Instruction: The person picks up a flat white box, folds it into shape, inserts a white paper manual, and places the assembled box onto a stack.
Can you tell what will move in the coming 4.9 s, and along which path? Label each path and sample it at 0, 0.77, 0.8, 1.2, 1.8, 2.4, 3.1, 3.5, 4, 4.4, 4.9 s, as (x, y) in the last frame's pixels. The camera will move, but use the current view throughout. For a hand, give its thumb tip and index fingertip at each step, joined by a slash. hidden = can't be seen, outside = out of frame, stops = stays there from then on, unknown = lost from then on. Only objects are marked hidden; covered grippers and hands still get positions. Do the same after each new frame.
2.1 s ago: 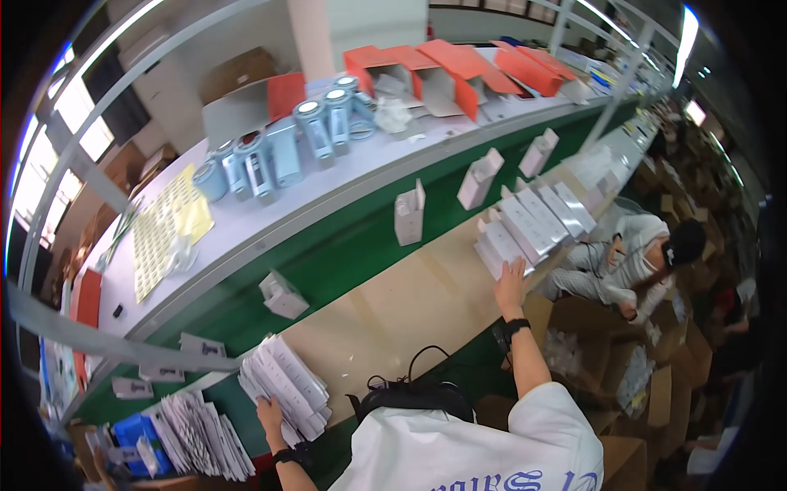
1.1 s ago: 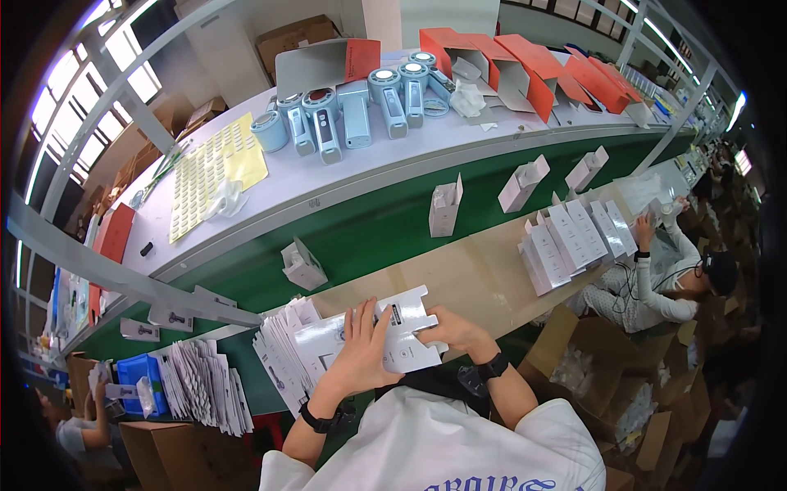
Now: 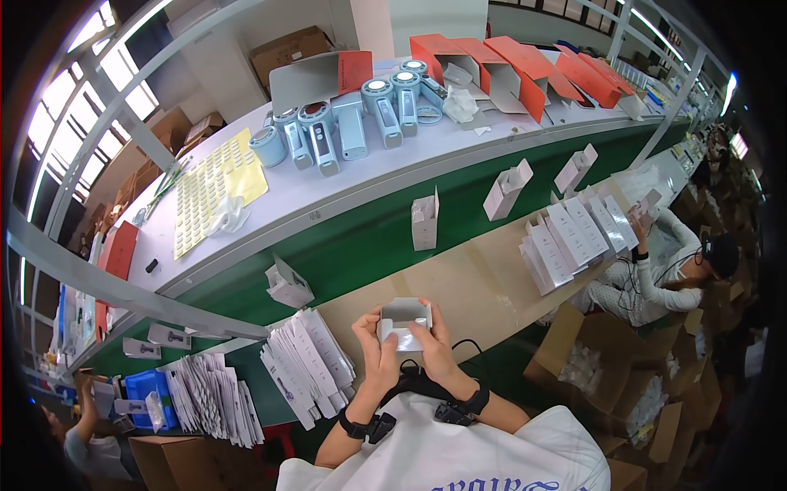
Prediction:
white product box: (403, 325) (396, 330) (396, 330) (396, 329) (411, 322) (561, 246) (553, 248) stops
white product box: hidden hidden hidden hidden hidden (309, 360) (366, 345) (377, 344) stops
left hand: (396, 334)/(379, 315) (380, 333)/(378, 318) (379, 333)/(378, 318) (388, 328)/(381, 311) (397, 358)/(377, 331) (303, 368)/(297, 365) (402, 372)/(391, 343) (408, 384)/(380, 321) (404, 392)/(399, 335) (405, 391)/(398, 332) (401, 378)/(395, 325)
right hand: (413, 324)/(412, 299) (409, 329)/(402, 306) (408, 330)/(401, 307) (405, 327)/(400, 306) (430, 321)/(424, 302) (532, 278)/(540, 260) (407, 328)/(399, 319) (422, 337)/(406, 322) (422, 351)/(408, 335) (417, 351)/(405, 336) (415, 335)/(407, 323)

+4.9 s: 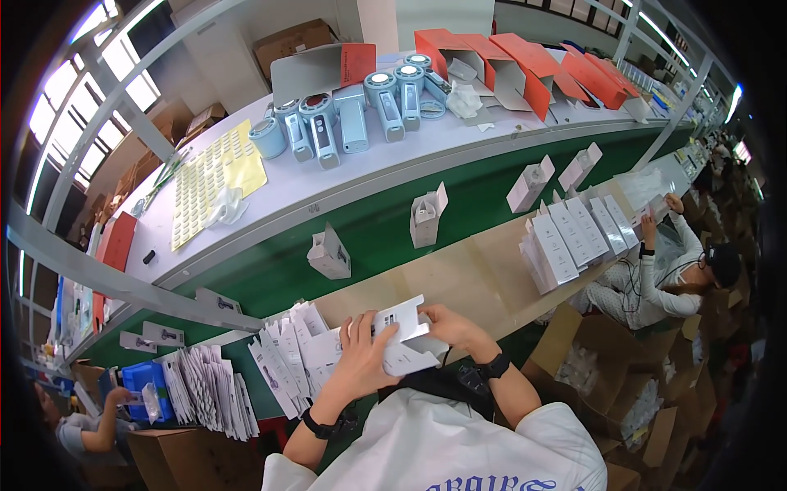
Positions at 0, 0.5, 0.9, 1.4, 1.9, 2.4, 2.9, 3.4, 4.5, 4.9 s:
white product box: (376, 344) (415, 310) (411, 320) (405, 323) (405, 326) (402, 330) stops
left hand: (397, 375)/(392, 321) (405, 344)/(382, 317) (395, 332)/(385, 310) (390, 332)/(376, 310) (395, 330)/(394, 311) (393, 329)/(388, 312) (388, 331)/(383, 309) (401, 358)/(386, 304) (414, 369)/(395, 319) (419, 374)/(406, 337)
right hand: (413, 332)/(404, 320) (415, 320)/(414, 294) (422, 317)/(419, 296) (419, 326)/(410, 296) (413, 325)/(410, 295) (406, 331)/(407, 304) (407, 323)/(404, 303) (415, 330)/(408, 298) (411, 336)/(396, 301) (415, 335)/(400, 304)

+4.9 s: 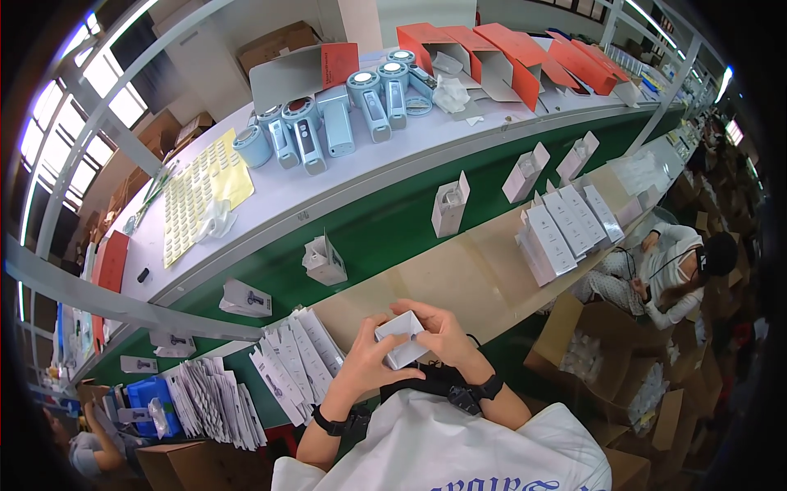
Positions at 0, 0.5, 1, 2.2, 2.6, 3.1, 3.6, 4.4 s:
white product box: (402, 339) (401, 339) (389, 340) (535, 248) stops
white product box: hidden hidden hidden (297, 365) (319, 323) (378, 340) (377, 346) (404, 322)
left hand: (421, 375)/(405, 339) (418, 377)/(395, 324) (421, 383)/(411, 349) (267, 375)/(255, 366) (318, 365)/(312, 347) (404, 381)/(392, 319) (409, 383)/(391, 320) (391, 340)/(374, 321)
right hand: (414, 336)/(398, 305) (411, 338)/(395, 309) (413, 323)/(400, 330) (532, 274)/(538, 259) (473, 269)/(478, 257) (425, 348)/(408, 332) (420, 343)/(411, 329) (422, 325)/(421, 291)

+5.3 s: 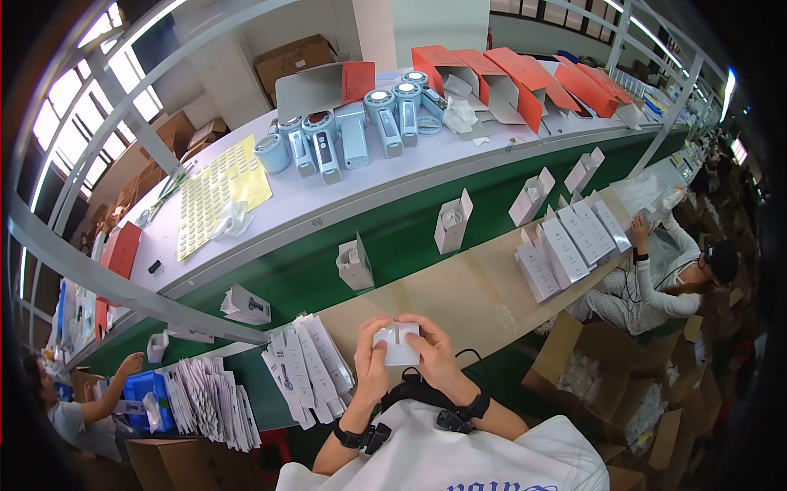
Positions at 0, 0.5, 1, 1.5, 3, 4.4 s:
white product box: (397, 342) (395, 343) (397, 345) (391, 342) (546, 266) (546, 266)
white product box: hidden hidden hidden hidden (363, 356) (400, 336)
left hand: (381, 342)/(384, 331) (396, 343)/(385, 324) (388, 336)/(382, 323) (410, 375)/(398, 344) (394, 394)/(375, 332) (385, 344)/(376, 328)
right hand: (409, 337)/(400, 318) (402, 341)/(400, 321) (407, 334)/(400, 316) (417, 335)/(406, 330) (402, 357)/(391, 345) (406, 333)/(412, 307)

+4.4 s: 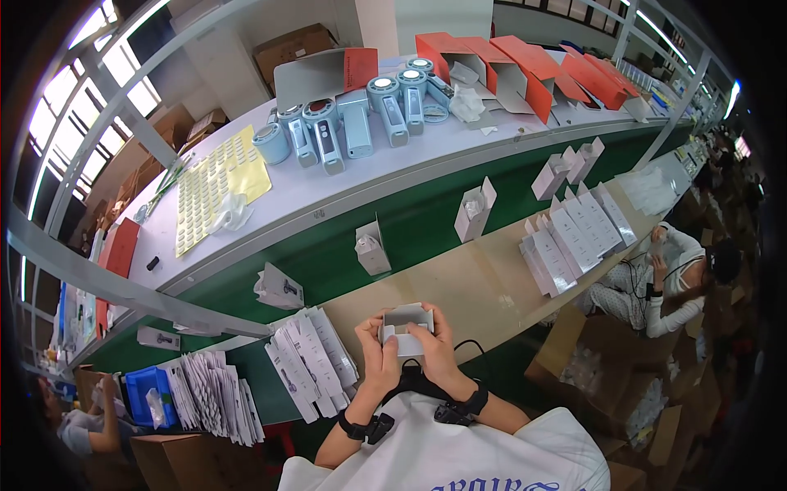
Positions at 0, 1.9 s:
right hand: (412, 328)/(418, 301) (410, 337)/(405, 315)

